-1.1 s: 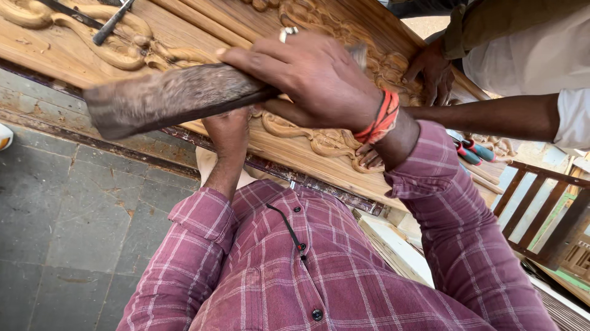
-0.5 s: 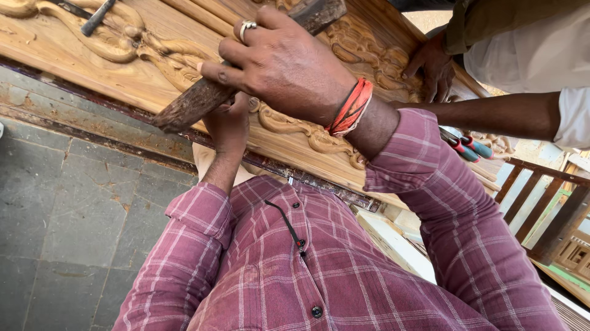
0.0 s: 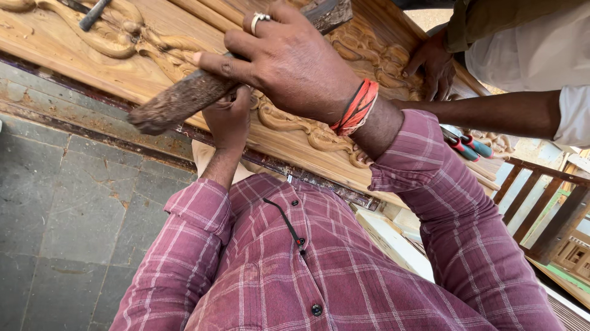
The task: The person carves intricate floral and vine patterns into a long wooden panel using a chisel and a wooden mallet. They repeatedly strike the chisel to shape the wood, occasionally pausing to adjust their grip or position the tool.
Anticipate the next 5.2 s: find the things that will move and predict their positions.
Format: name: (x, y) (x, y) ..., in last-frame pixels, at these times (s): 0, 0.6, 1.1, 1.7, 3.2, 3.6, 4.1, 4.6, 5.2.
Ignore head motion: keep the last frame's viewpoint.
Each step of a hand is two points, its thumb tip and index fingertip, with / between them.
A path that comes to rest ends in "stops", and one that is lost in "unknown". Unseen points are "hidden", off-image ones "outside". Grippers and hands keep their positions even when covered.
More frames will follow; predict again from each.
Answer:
dark wooden mallet stick: (240, 66) (261, 68) (258, 68) (277, 71) (352, 118) (373, 101) (366, 85) (388, 82) (380, 83)
left hand: (247, 86)/(234, 75) (253, 83)/(237, 73) (249, 84)/(241, 77) (251, 78)/(240, 71) (306, 62)/(327, 48) (307, 59)/(313, 53) (311, 59)/(318, 53) stops
right hand: (243, 72)/(209, 57) (262, 72)/(224, 58) (270, 69)/(236, 53) (282, 72)/(254, 48) (335, 137)/(351, 125) (354, 116)/(375, 105) (349, 104)/(381, 92) (360, 103)/(399, 91) (356, 106)/(401, 92)

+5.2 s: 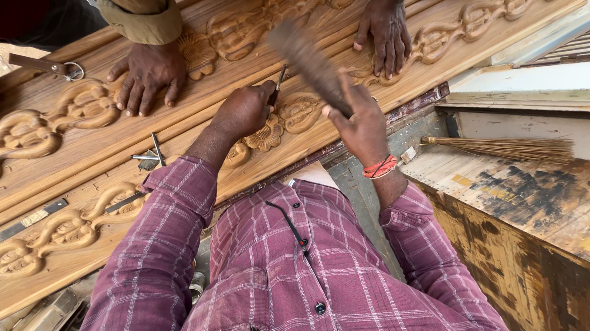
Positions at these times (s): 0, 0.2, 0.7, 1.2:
dark wooden mallet stick: (323, 78) (329, 70) (321, 83) (314, 89)
right hand: (326, 111)/(345, 65) (330, 113)/(346, 67) (323, 115)/(343, 71) (322, 121)/(338, 79)

